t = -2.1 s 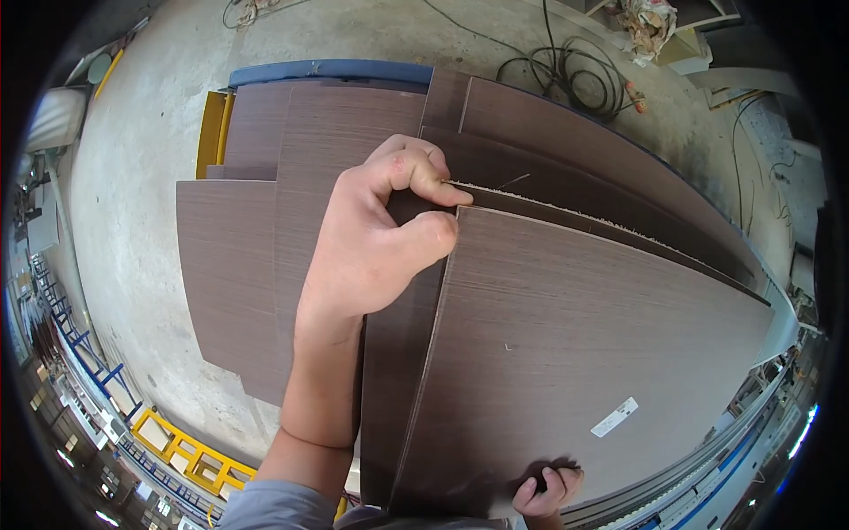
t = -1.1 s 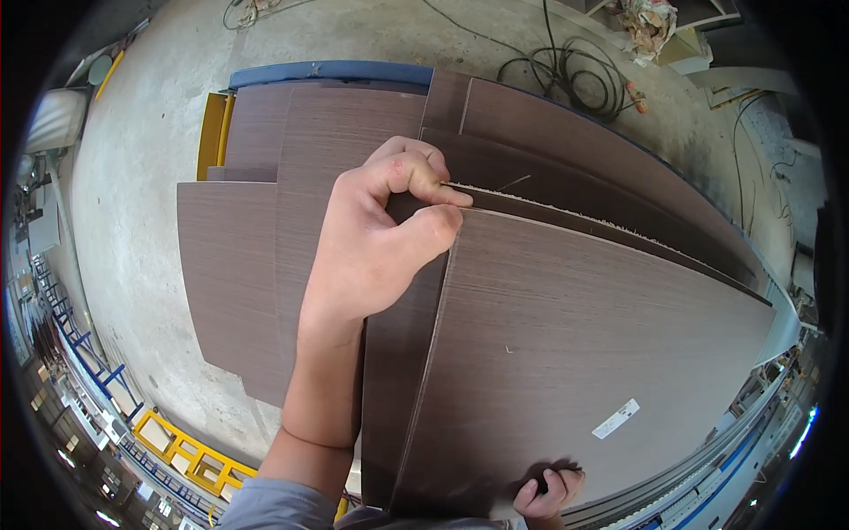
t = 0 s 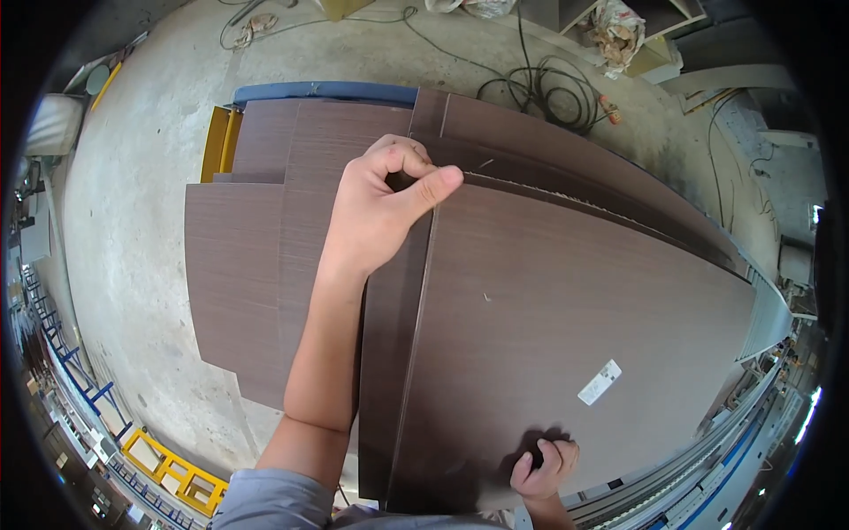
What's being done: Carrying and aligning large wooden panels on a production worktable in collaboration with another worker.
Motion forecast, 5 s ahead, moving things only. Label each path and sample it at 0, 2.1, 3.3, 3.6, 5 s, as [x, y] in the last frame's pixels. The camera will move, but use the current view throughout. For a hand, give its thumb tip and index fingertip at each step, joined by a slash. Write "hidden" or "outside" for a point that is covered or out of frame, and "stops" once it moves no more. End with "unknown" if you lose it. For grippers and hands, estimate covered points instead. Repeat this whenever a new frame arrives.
left hand: [453, 178]/[430, 190] [431, 146]/[411, 161] [422, 116]/[404, 134] [369, 118]/[377, 103] [548, 433]/[568, 414]
right hand: [527, 453]/[543, 441] [527, 432]/[543, 424] [527, 435]/[543, 427] [520, 434]/[534, 425] [433, 519]/[431, 514]

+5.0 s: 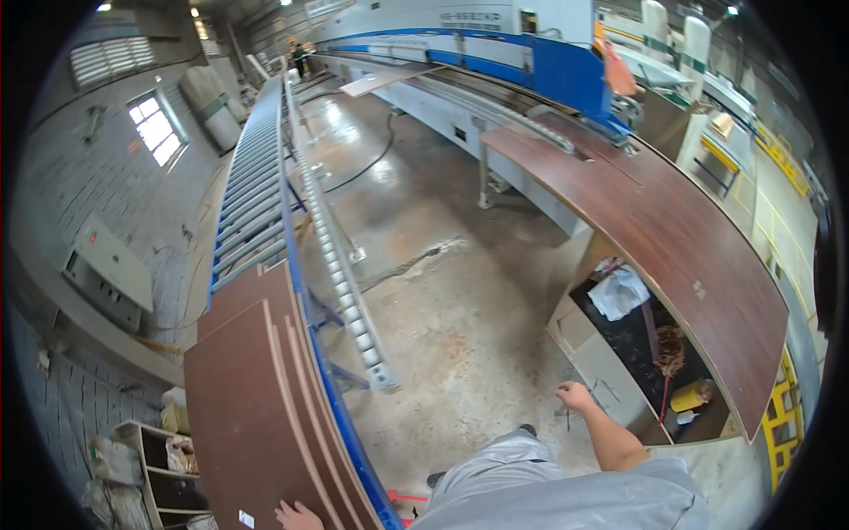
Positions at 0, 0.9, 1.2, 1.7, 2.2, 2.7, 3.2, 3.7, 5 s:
left hand: [297, 502]/[281, 502] [466, 410]/[454, 398] [499, 417]/[491, 411] [497, 430]/[488, 427] [488, 450]/[479, 447] [473, 455]/[476, 452] [385, 334]/[374, 316] [472, 519]/[461, 511] outside
right hand: [555, 394]/[558, 390] [620, 438]/[617, 438] [583, 491]/[576, 494] [587, 510]/[580, 513] [595, 522]/[587, 523] [623, 499]/[620, 495] [697, 365]/[699, 355] [666, 400]/[664, 393] [614, 421]/[613, 416]

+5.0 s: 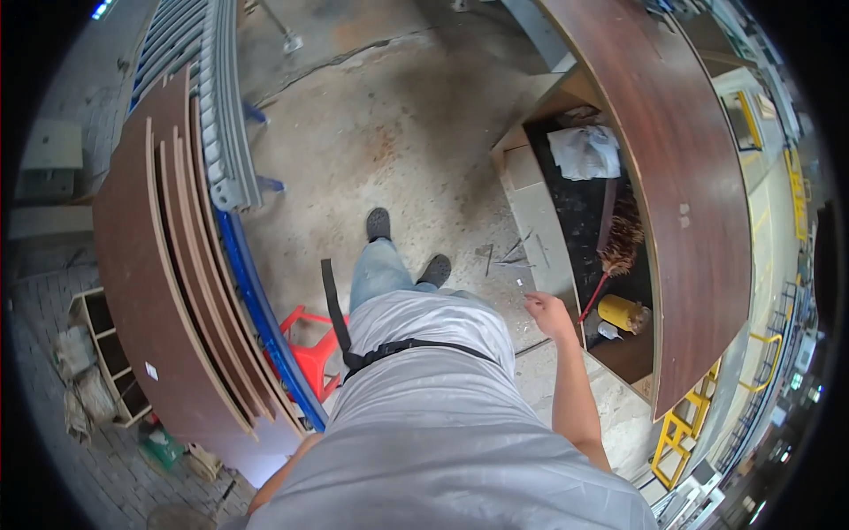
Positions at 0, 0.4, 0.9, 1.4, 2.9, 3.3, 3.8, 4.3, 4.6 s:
left hand: [346, 466]/[350, 462] [267, 265]/[267, 257] [234, 141]/[205, 125] [227, 148]/[202, 129] [228, 146]/[205, 129] [225, 145]/[201, 126] [417, 30]/[414, 46] [480, 57]/[474, 63] [477, 128]/[474, 128]
right hand: [528, 306]/[529, 296] [548, 264]/[549, 252] [651, 253]/[667, 249] [640, 262]/[669, 247] [642, 262]/[670, 248] [637, 261]/[669, 249] [633, 262]/[664, 252] [578, 120]/[565, 125] [574, 131]/[565, 134]

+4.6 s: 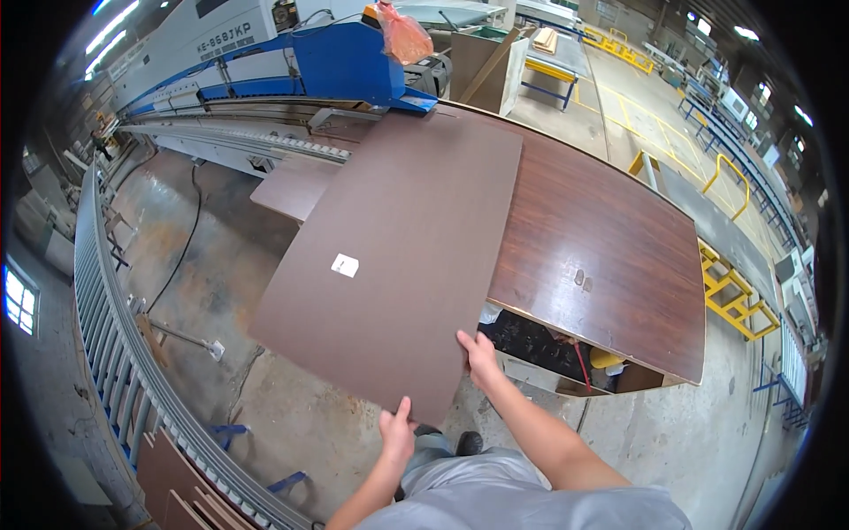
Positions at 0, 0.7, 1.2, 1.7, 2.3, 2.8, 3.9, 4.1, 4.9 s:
brown wooden panel with white label: [401, 252] [508, 319] [556, 322] [542, 313] [610, 308] [644, 290] [648, 293] [653, 291] [633, 298]
left hand: [403, 398]/[401, 392] [398, 440]/[395, 432] [376, 357]/[369, 355] [374, 336]/[379, 338] [400, 375]/[373, 371] [624, 330]/[626, 302] [630, 328]/[630, 301] unknown
right hand: [461, 330]/[457, 332] [522, 438]/[515, 433] [496, 453]/[480, 453] [659, 375]/[653, 384] [684, 327]/[684, 331] stops

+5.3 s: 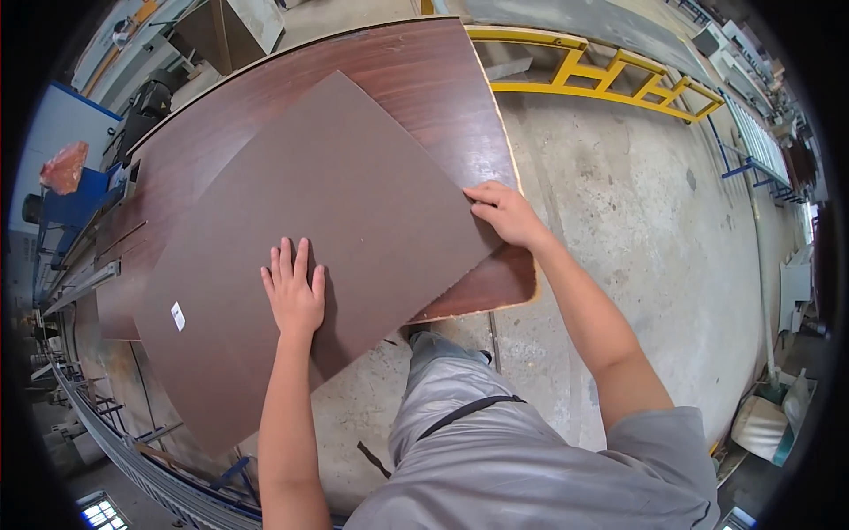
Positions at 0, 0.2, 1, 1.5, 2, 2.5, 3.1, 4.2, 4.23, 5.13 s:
brown wooden panel with white label: [302, 248] [303, 258] [333, 213] [331, 200] [325, 214] [325, 219] [323, 228] [290, 253] [289, 253] [293, 221]
left hand: [319, 270]/[303, 243] [313, 269]/[294, 247] [454, 223]/[417, 201] [444, 219]/[416, 205] [439, 219]/[419, 204] [439, 218]/[421, 201] [440, 218]/[421, 199] [450, 212]/[427, 199] [451, 212]/[427, 198] [454, 225]/[433, 209]
right hand: [478, 204]/[467, 186] [476, 202]/[464, 192] [490, 214]/[471, 205] [465, 175]/[452, 168] [437, 179]/[436, 175] [432, 170]/[435, 176] [422, 162]/[433, 172] [383, 114]/[386, 120] [384, 114]/[387, 120] [353, 94]/[356, 96]

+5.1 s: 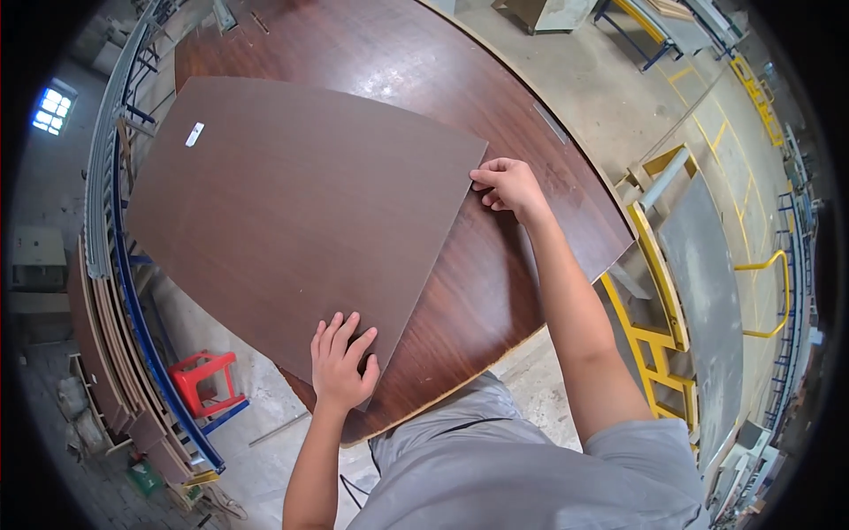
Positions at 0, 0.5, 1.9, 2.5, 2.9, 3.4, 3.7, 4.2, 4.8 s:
brown wooden panel with white label: [292, 212] [297, 208] [259, 219] [258, 221] [256, 228] [262, 225] [261, 228] [261, 235] [263, 247]
right hand: [476, 174]/[479, 177] [479, 155]/[478, 165] [492, 165]/[487, 170] [496, 174]/[492, 177] [498, 174]/[492, 175] [500, 173]/[494, 173] [499, 171]/[493, 171] [499, 171]/[495, 166] [476, 208]/[476, 171]

